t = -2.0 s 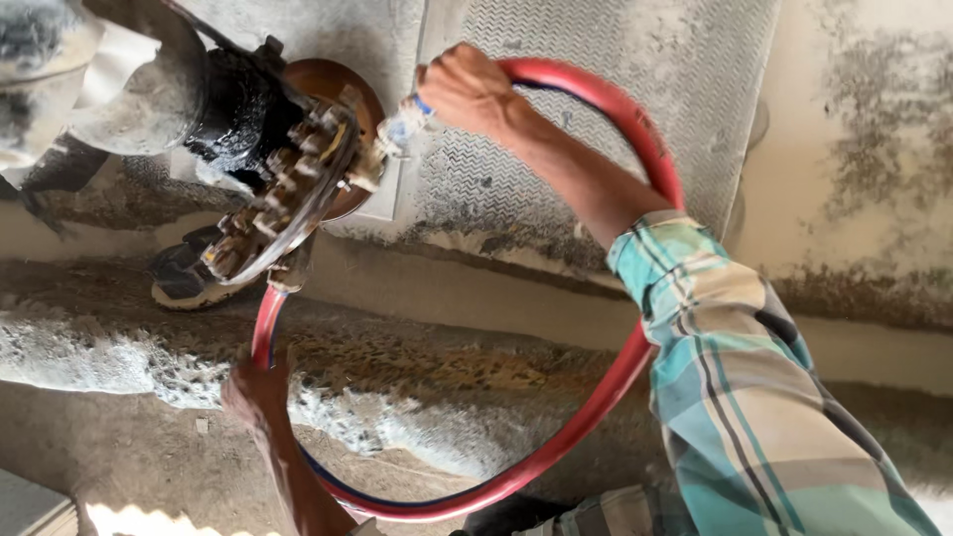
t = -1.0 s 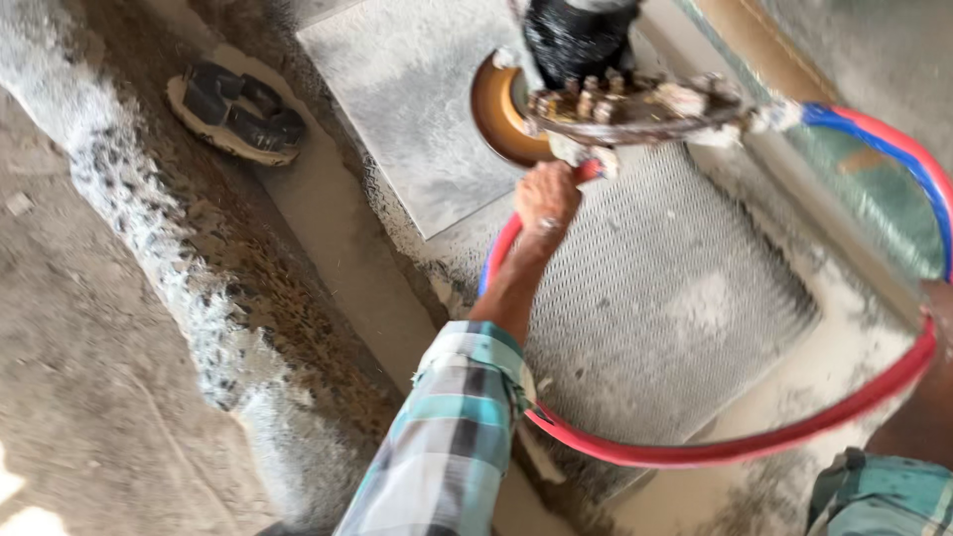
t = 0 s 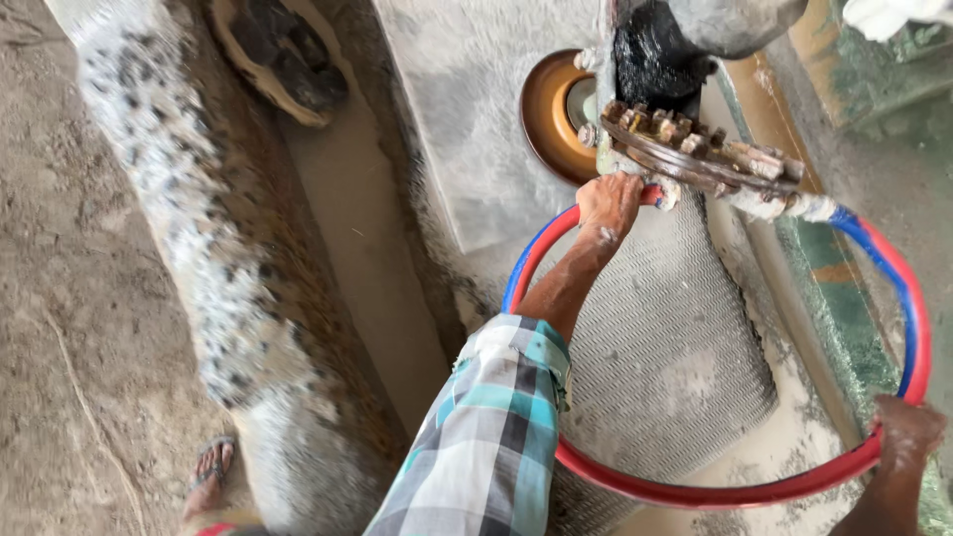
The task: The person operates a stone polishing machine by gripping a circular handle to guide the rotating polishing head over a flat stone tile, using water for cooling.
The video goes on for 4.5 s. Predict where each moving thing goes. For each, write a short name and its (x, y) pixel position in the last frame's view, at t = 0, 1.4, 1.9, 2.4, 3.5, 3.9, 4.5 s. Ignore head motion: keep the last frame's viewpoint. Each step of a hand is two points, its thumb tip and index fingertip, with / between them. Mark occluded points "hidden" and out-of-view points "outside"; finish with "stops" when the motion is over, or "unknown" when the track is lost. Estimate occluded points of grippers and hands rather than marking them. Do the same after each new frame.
stone polishing machine with red circular handle: (688, 152) (666, 82) (702, 43) (687, 22) (655, 32) (647, 34) outside
left hand: (627, 191)/(626, 201) (628, 105)/(618, 110) (658, 68)/(657, 72) (639, 46)/(637, 47) (612, 64)/(613, 65) (595, 59)/(601, 61) outside
right hand: (873, 390)/(873, 407) (813, 300)/(809, 322) (843, 282)/(841, 285) (826, 280)/(833, 288) (761, 289)/(760, 295) (746, 298)/(751, 306) (691, 169)/(731, 175)

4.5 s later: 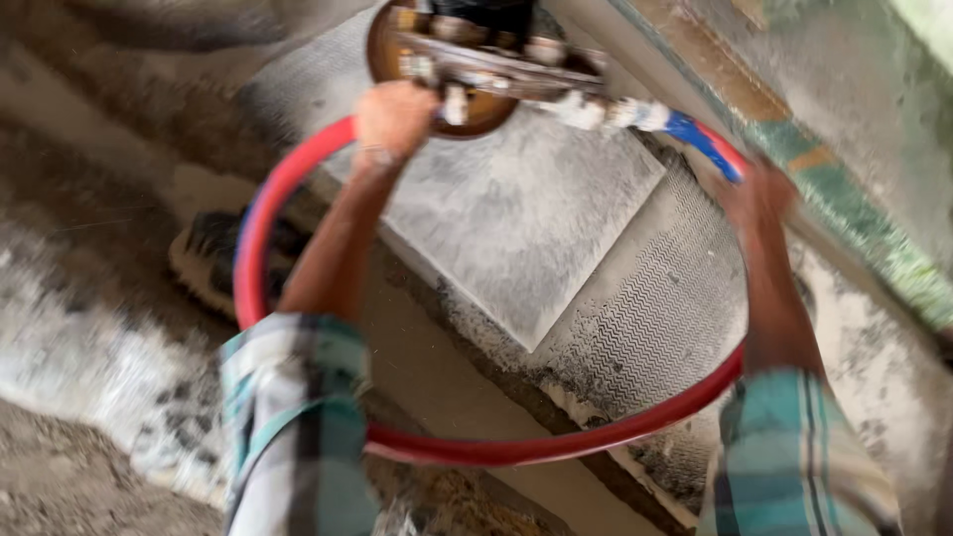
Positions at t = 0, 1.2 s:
stone polishing machine with red circular handle: (491, 67) (511, 53)
left hand: (417, 102)/(415, 111) (402, 39)/(383, 79)
right hand: (702, 180)/(740, 168) (732, 94)/(758, 79)

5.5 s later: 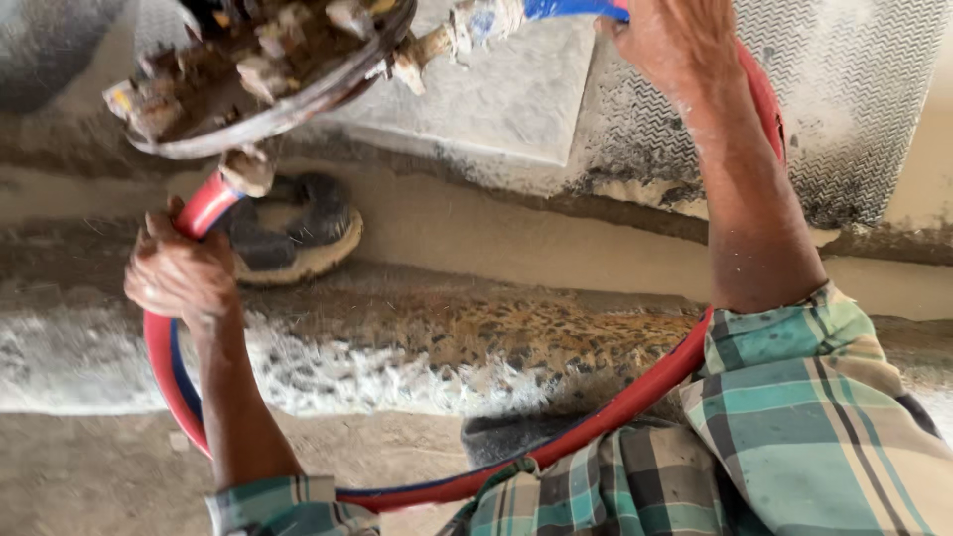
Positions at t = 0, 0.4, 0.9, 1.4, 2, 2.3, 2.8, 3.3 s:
stone polishing machine with red circular handle: (276, 67) (283, 93) (294, 97) (413, 47) (519, 14) (503, 27) (419, 40) (307, 14)
left hand: (167, 205)/(188, 239) (176, 215)/(196, 250) (196, 216)/(215, 257) (338, 214)/(326, 217) (446, 180)/(442, 192) (417, 186)/(418, 206) (333, 203)/(317, 192) (216, 173)/(195, 175)

